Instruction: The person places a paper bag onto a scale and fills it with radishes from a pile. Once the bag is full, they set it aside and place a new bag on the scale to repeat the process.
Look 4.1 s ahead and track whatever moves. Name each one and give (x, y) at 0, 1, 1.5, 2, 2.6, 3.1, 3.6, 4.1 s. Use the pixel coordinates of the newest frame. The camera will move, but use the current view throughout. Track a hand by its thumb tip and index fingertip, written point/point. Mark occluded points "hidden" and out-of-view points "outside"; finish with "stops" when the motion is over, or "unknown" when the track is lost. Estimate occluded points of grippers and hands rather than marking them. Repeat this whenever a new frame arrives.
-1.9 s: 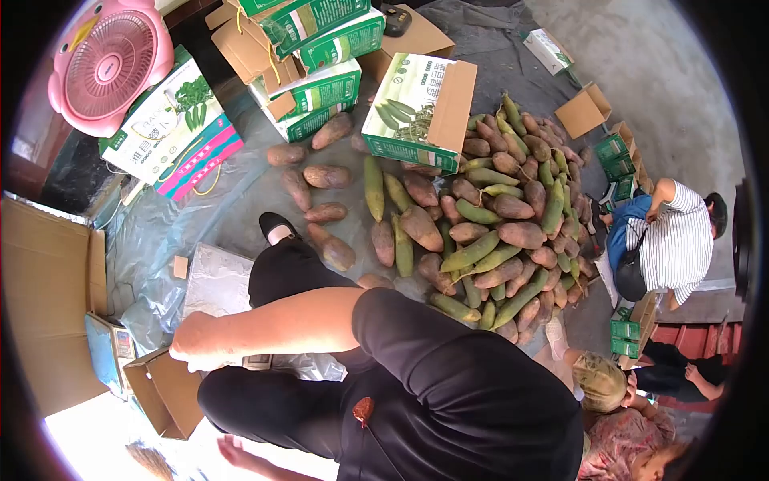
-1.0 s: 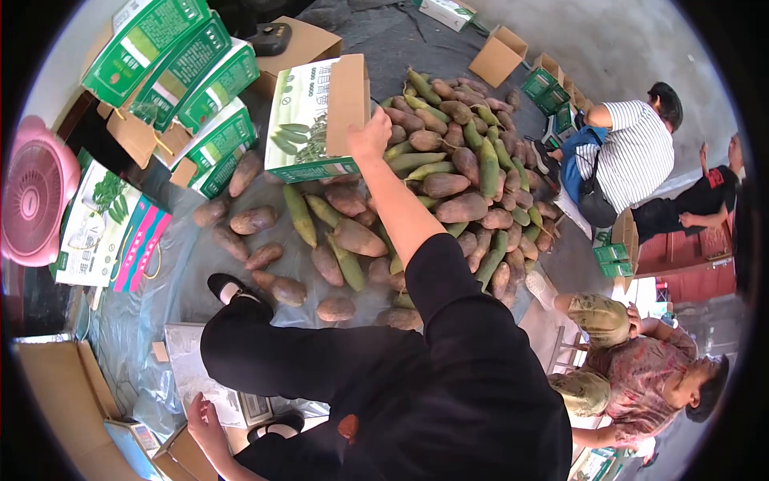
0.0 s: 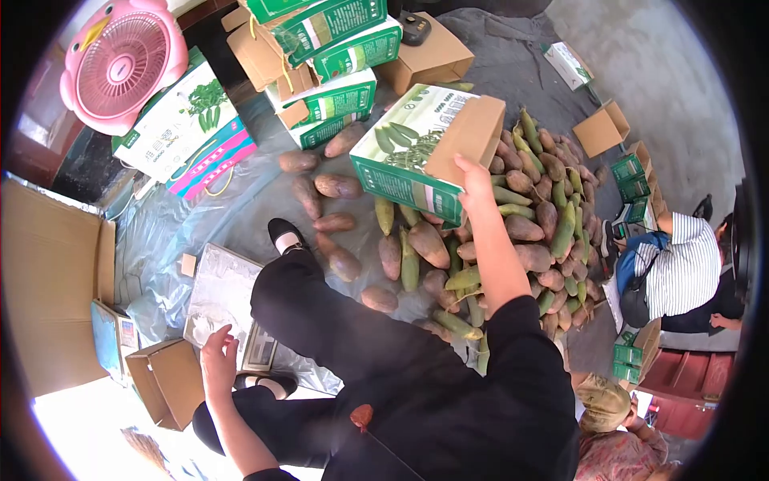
green and white paper bag: (427, 150) (110, 256) (180, 310) (191, 308) (201, 308) (202, 309) (196, 311) (193, 316)
plump brown radish: (428, 244) (428, 244) (428, 244) (428, 244) (428, 244) (421, 242) (422, 239) (316, 185)
left hand: (233, 343)/(229, 328) (236, 356)/(229, 338) (230, 363)/(224, 345) (206, 349)/(191, 331) (213, 348)/(195, 327) (213, 351)/(206, 343) (209, 356)/(206, 350) (206, 354)/(203, 348)
right hand: (455, 155)/(455, 151) (195, 264)/(188, 246) (220, 290)/(220, 282) (289, 217)/(282, 203) (425, 236)/(433, 216) (417, 257)/(428, 228) (411, 253)/(424, 224) (307, 201)/(319, 148)

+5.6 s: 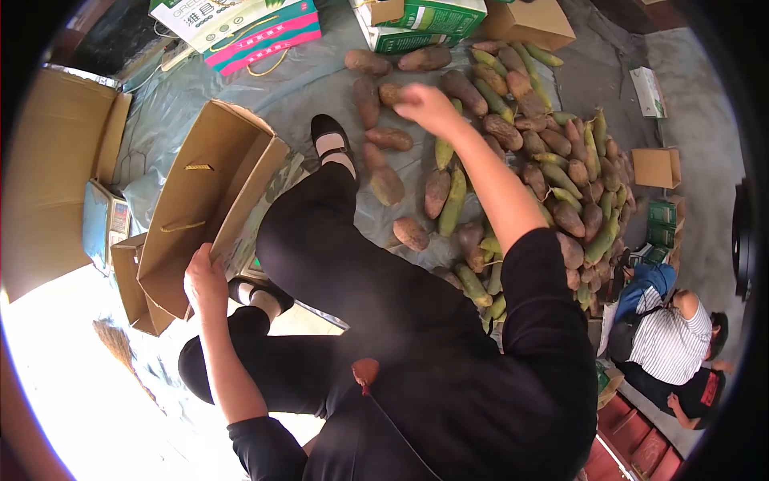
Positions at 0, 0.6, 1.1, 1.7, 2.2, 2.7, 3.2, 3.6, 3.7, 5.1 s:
green and white paper bag: (214, 204) (207, 200) (199, 204) (193, 240) (201, 213) (215, 204) (206, 207) (201, 213) (198, 214) (206, 213)
reddish-brown radish: (386, 184) (382, 183) (371, 154) (153, 196) hidden hidden hidden hidden hidden hidden
green radish: (516, 241) (516, 241) (516, 241) (516, 241) (516, 241) (516, 241) (493, 246) (488, 216) (463, 191) (219, 209)
right hand: (396, 110)/(401, 96) (376, 179)/(391, 162) (375, 172)/(384, 152) (190, 196)/(165, 167) (197, 202)/(187, 183) (497, 204)/(498, 189) (503, 246)/(497, 234) (492, 225)/(492, 198) (467, 195)/(468, 162) (295, 121)/(296, 101)

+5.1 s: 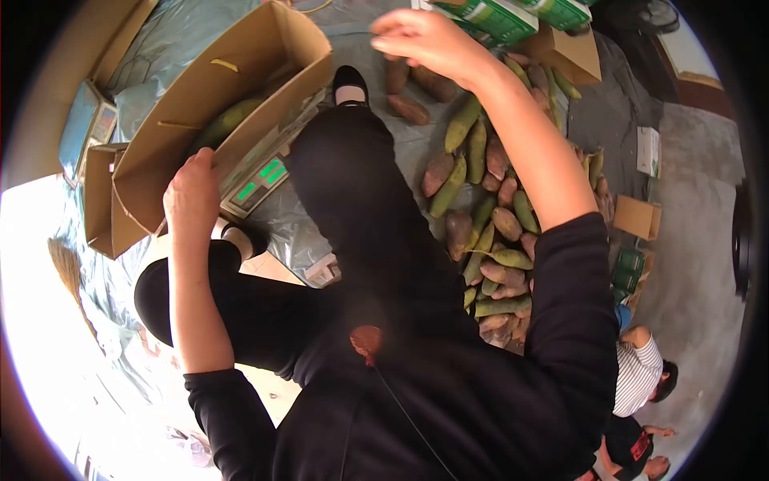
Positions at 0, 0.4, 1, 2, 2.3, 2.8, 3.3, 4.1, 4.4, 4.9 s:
green and white paper bag: (223, 114) (231, 113) (224, 109) (193, 120) (188, 129) (200, 123) (205, 128) (237, 113) stops
green radish: (448, 186) (448, 186) (447, 189) (453, 41) (291, 12) (212, 136) (212, 136) hidden hidden hidden
left hand: (206, 169)/(207, 164) (215, 168)/(210, 154) (213, 164)/(214, 150) (192, 198)/(188, 189) (186, 195)/(189, 190) (199, 189)/(193, 182) (202, 183)/(194, 177) (214, 175)/(206, 153) stops
right hand: (375, 44)/(373, 31) (480, 174)/(486, 170) (452, 175)/(456, 180) (453, 47)/(476, 15) (259, 32)/outside (339, 58)/(338, 43) (422, 197)/(424, 189) (417, 225)/(420, 218) (441, 228)/(444, 218) (493, 261)/(494, 252)

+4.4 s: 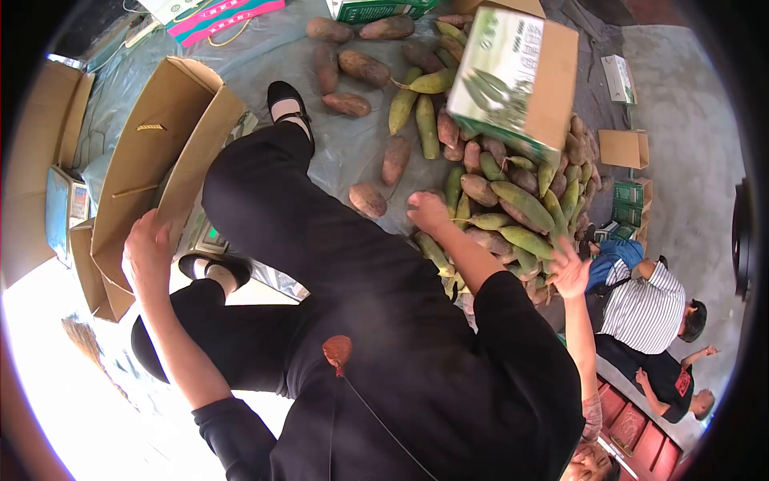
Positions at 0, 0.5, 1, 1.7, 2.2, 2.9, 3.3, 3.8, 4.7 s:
green and white paper bag: (166, 171) (164, 169) (166, 169) (144, 183) (142, 200) (158, 184) (161, 178) (152, 194) (142, 189)
long green radish with root: (524, 206) (524, 206) (524, 207) (338, 8) (184, 135) stops
green radish: (461, 219) (461, 219) (461, 219) (461, 219) (461, 219) (461, 219) (461, 219) (455, 218) (428, 127)
left hand: (162, 228)/(151, 210) (163, 230)/(153, 209) (160, 230)/(151, 212) (150, 237)/(153, 224) (154, 231)/(154, 219) (154, 231)/(145, 214) (152, 228)/(145, 212) (158, 223)/(147, 215) (154, 245)/(151, 246)
right hand: (408, 214)/(409, 203) (473, 232)/(472, 223) (496, 196)/(494, 199) outside (90, 171)/(99, 153) (416, 134)/(413, 133) (463, 182)/(461, 178) (462, 202)/(468, 204) (436, 126)/(441, 103)

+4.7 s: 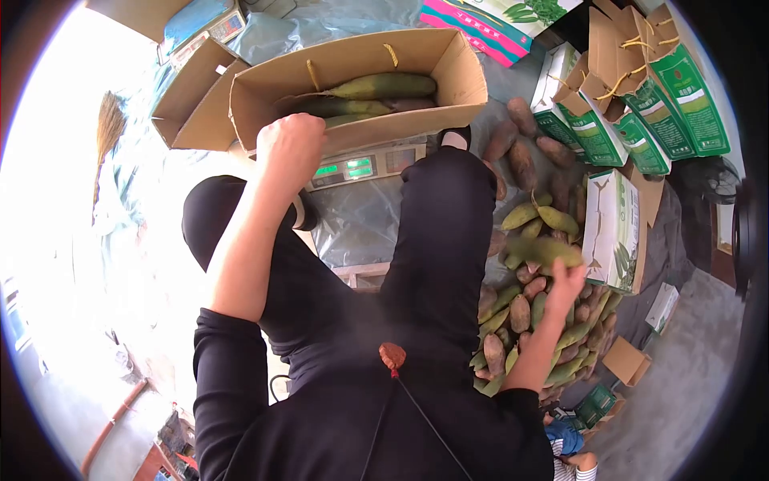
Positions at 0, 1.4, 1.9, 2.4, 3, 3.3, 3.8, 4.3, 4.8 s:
green and white paper bag: (358, 94) (343, 101) (338, 94) (339, 88) (248, 102) (163, 204) (218, 325) (202, 355) (202, 355)
green radish: (543, 251) (345, 103) (345, 103) (345, 103) (345, 103) (345, 103) (345, 103) (345, 103) hidden
left hand: (320, 141)/(312, 139) (326, 132)/(317, 117) (294, 106)/(283, 87) (238, 110)/(216, 125) (195, 149)/(198, 158) (159, 250)/(165, 254) (204, 359)/(203, 363) (183, 301)/(172, 298) (277, 282)/(268, 277)
right hand: (558, 259)/(570, 247) (514, 197)/(515, 190) (508, 103)/(507, 100) (463, 63)/(485, 71) (395, 22)/(422, 22) (237, 104)/(258, 92) (248, 280)/(249, 275) (194, 192)/(202, 180) (389, 111)/(393, 102)

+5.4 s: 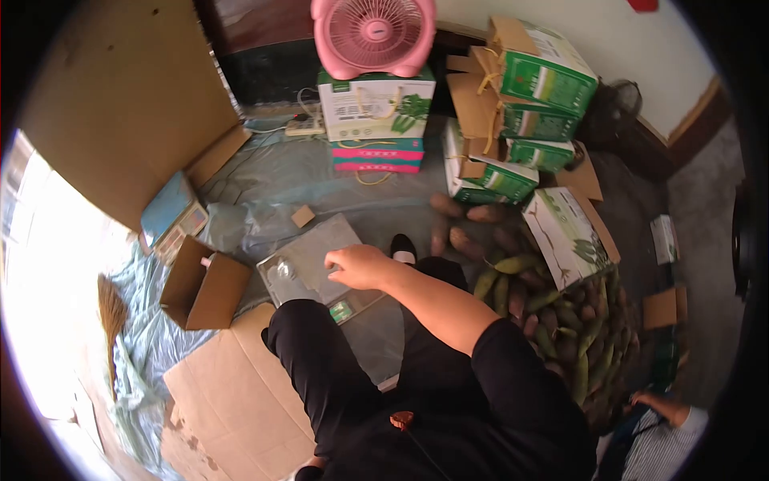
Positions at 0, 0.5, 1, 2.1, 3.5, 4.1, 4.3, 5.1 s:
green and white paper bag: (571, 236) (571, 236) (569, 236) (556, 234) (451, 187) (305, 247) (308, 246) (309, 255)
left hand: (314, 424)/(306, 421) (292, 429)/(287, 422) (198, 341)/(195, 332) (302, 274)/(303, 267) (299, 276)/(302, 267) (311, 297)/(308, 268) (308, 302)/(307, 273) (310, 299)/(311, 291)
right hand: (332, 279)/(332, 266) (357, 237)/(355, 224) (578, 254)/(592, 255) (592, 249)/(605, 256) (491, 255)/(507, 253) (375, 253)/(376, 247) (392, 252)/(390, 246) (482, 352)/(483, 345)

